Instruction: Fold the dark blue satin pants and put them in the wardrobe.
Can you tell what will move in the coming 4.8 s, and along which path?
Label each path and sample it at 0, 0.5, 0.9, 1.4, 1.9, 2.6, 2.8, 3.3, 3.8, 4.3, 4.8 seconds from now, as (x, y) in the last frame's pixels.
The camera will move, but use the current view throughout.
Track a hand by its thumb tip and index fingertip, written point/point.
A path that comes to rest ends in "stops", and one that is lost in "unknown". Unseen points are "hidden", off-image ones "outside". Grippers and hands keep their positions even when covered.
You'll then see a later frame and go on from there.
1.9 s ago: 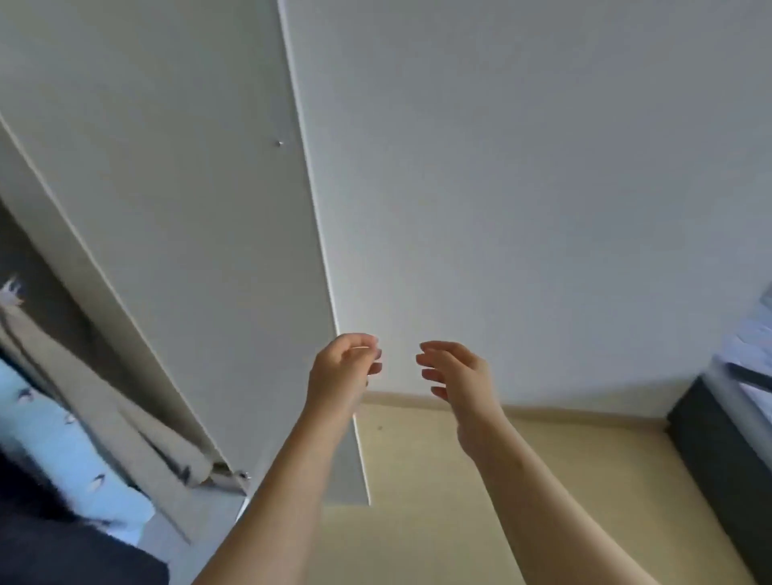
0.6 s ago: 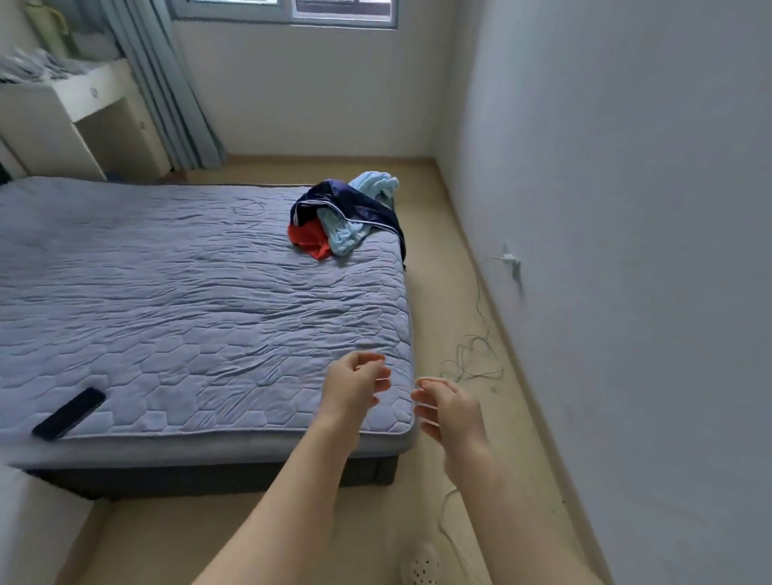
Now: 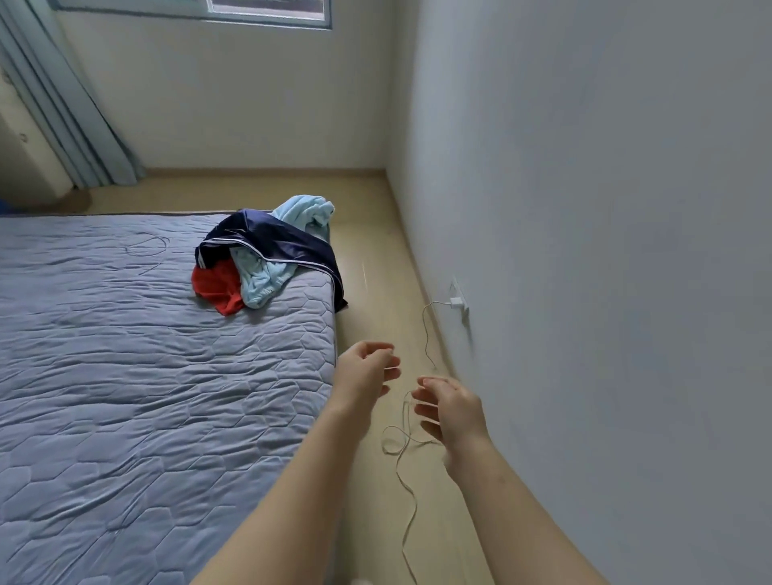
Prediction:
dark blue satin pants with white stripes: (271, 241) (271, 241) (271, 241) (271, 241) (271, 241) (267, 241) (271, 244) (259, 209) (210, 123) (194, 42) (187, 47)
left hand: (387, 352)/(397, 347) (366, 238)/(372, 234) (325, 206)/(329, 200) (282, 181)/(285, 175) (248, 186)/(250, 182) (226, 226)/(218, 242) (230, 225)/(227, 240) (211, 182)/(210, 189) (138, 65)/(156, 80) outside outside
right hand: (425, 381)/(415, 381) (394, 249)/(389, 248) (352, 209)/(350, 207) (309, 180)/(308, 179) (274, 171)/(273, 169) (247, 209)/(238, 204) (254, 215)/(243, 215) (245, 177)/(245, 173) (177, 88)/(178, 86) (150, 2)/(162, 7) (132, 23)/outside

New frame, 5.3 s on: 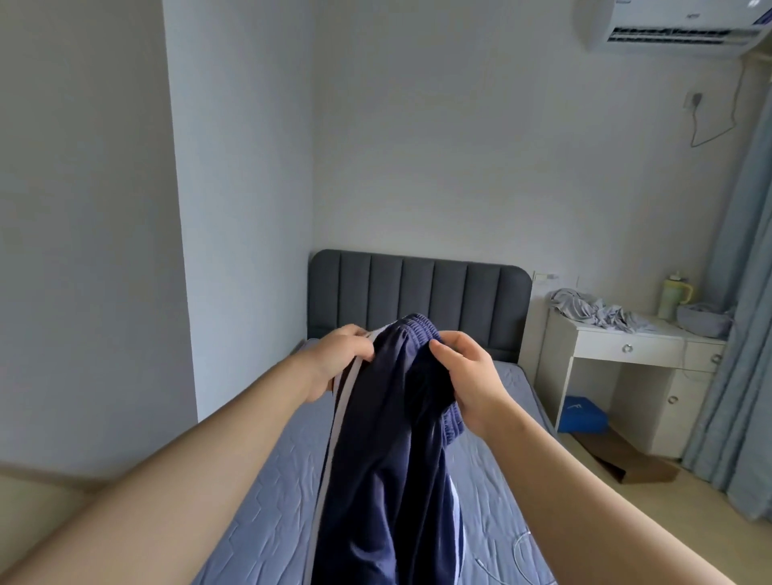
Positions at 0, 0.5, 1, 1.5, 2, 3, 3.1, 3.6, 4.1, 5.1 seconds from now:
dark blue satin pants with white stripes: (388, 458) (413, 481) (354, 446) (355, 464) (347, 364) (354, 295) (355, 308) (350, 379) (384, 421) (371, 380)
left hand: (373, 355)/(380, 352) (417, 362)/(416, 356) (370, 280)/(365, 276) (289, 361)/(313, 352) (281, 199)/(276, 169) (269, 178)/(267, 153) (272, 195)/(268, 178) (286, 253)/(272, 244) (334, 329)/(335, 337) (357, 268)/(362, 245)
right hand: (427, 340)/(423, 342) (420, 359)/(416, 358) (415, 440)/(418, 445) (447, 355)/(452, 356) (449, 255)/(462, 254) (455, 180)/(464, 188) (454, 203)/(461, 200) (451, 309)/(473, 299) (442, 336)/(445, 323) (408, 298)/(423, 261)

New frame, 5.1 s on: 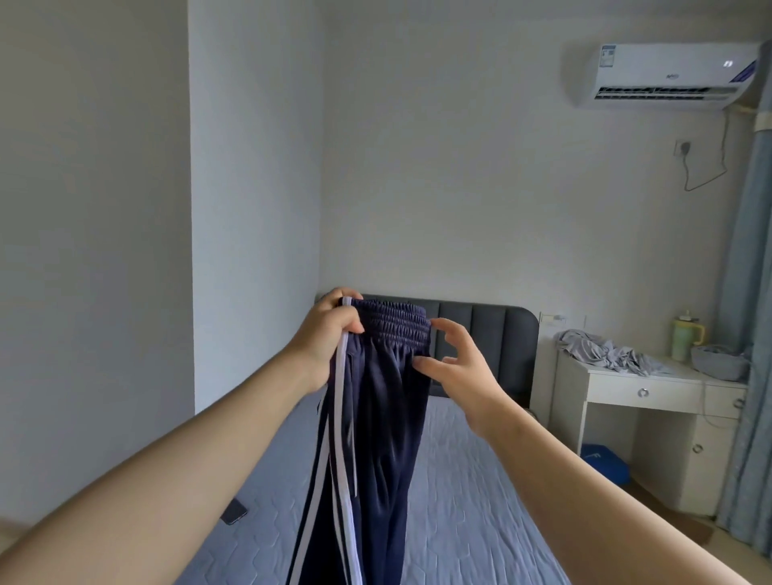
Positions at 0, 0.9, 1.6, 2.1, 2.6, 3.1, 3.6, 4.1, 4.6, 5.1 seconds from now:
dark blue satin pants with white stripes: (372, 446) (368, 476) (363, 459) (344, 347) (336, 542) outside outside outside outside outside
left hand: (358, 327)/(364, 304) (319, 384)/(324, 373) (333, 350)/(333, 351) (312, 257)/(313, 252) (295, 470)/(293, 468) outside outside outside outside outside
right hand: (410, 355)/(424, 317) (400, 372)/(390, 365) (406, 355)/(402, 364) (400, 267)/(399, 279) (398, 472)/(404, 500) outside outside outside outside outside

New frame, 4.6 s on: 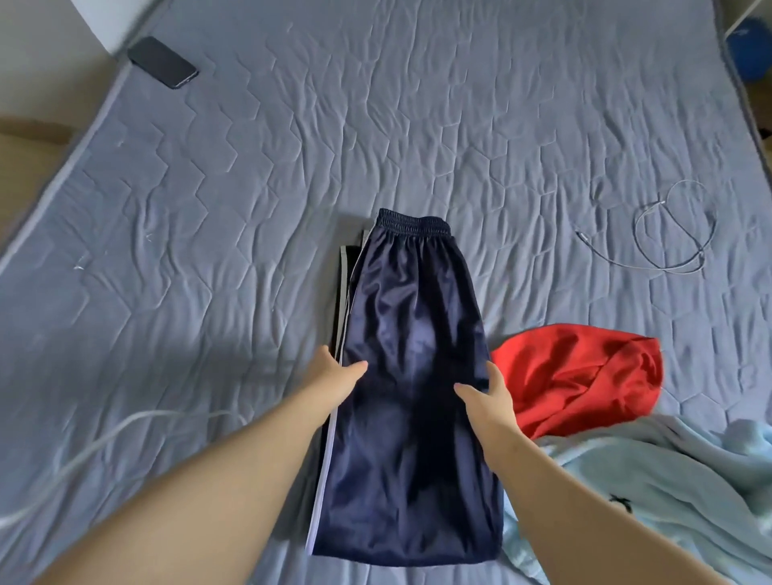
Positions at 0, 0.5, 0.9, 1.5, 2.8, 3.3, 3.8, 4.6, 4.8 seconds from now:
dark blue satin pants with white stripes: (411, 392) (409, 392) (406, 389) (430, 310) (383, 494) (384, 505) (388, 509) (375, 449) (254, 402)
left hand: (363, 359)/(322, 343) (361, 377)/(349, 364) (357, 367)/(351, 356) (326, 234)/(321, 206) (307, 536)/(303, 517) (332, 465)/(341, 421) (349, 465)/(302, 460) (277, 306)/(240, 334) outside
right hand: (451, 386)/(474, 361) (435, 383)/(449, 376) (442, 390)/(441, 372) (514, 281)/(537, 267) (432, 565)/(428, 545) (426, 507)/(421, 491) (424, 488)/(465, 483) (439, 376)/(454, 347) (374, 170)/(395, 131)

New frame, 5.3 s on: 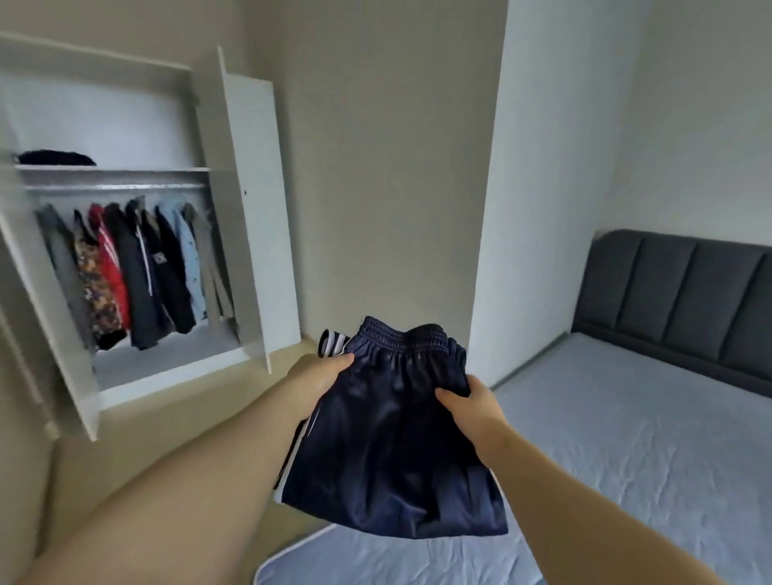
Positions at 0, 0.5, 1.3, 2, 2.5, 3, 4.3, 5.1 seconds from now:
dark blue satin pants with white stripes: (393, 434) (141, 384) (85, 320) (114, 244) (86, 204) (85, 173) (37, 107) (41, 147)
left hand: (352, 353)/(335, 366) (90, 321)/(74, 338) (42, 289)/(38, 299) (82, 219)/(77, 226) (55, 181)/(50, 186) (52, 154)/(51, 157) outside/(9, 94) (13, 143)/(18, 145)
right hand: (438, 386)/(442, 379) (174, 334)/(178, 330) (108, 285)/(111, 284) (131, 221)/(131, 219) (103, 187)/(104, 186) (98, 159)/(102, 161) (64, 111)/(56, 112) (58, 149)/(61, 150)

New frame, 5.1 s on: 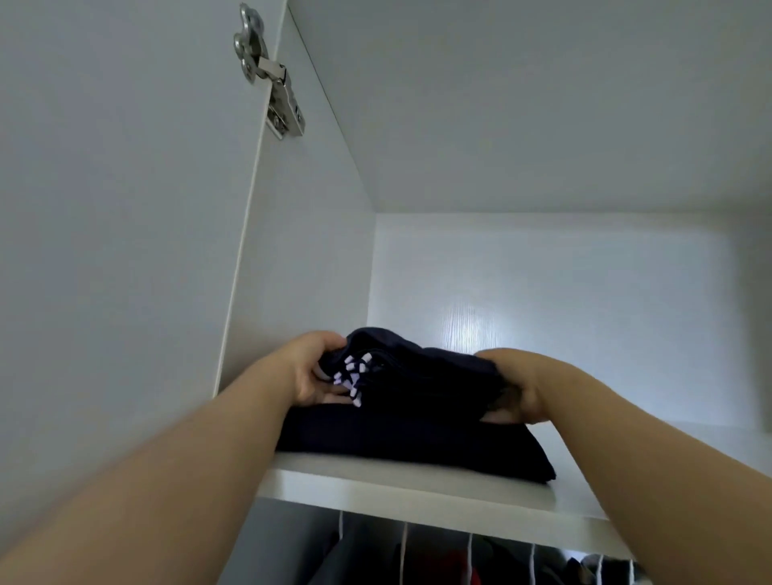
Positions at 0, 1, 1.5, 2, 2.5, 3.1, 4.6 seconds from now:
dark blue satin pants with white stripes: (413, 374) (406, 389) (414, 366) (411, 396) (404, 386) (401, 399) (393, 450)
left hand: (344, 356)/(351, 366) (318, 353)/(321, 361) (315, 297)/(328, 299) (327, 338)/(310, 337) (358, 337)/(379, 336) (363, 386)/(364, 372) outside
right hand: (461, 384)/(469, 388) (460, 376)/(479, 386) (465, 351)/(465, 355) (455, 350)/(459, 370) (417, 375)/(422, 359) (417, 411)/(408, 383) outside

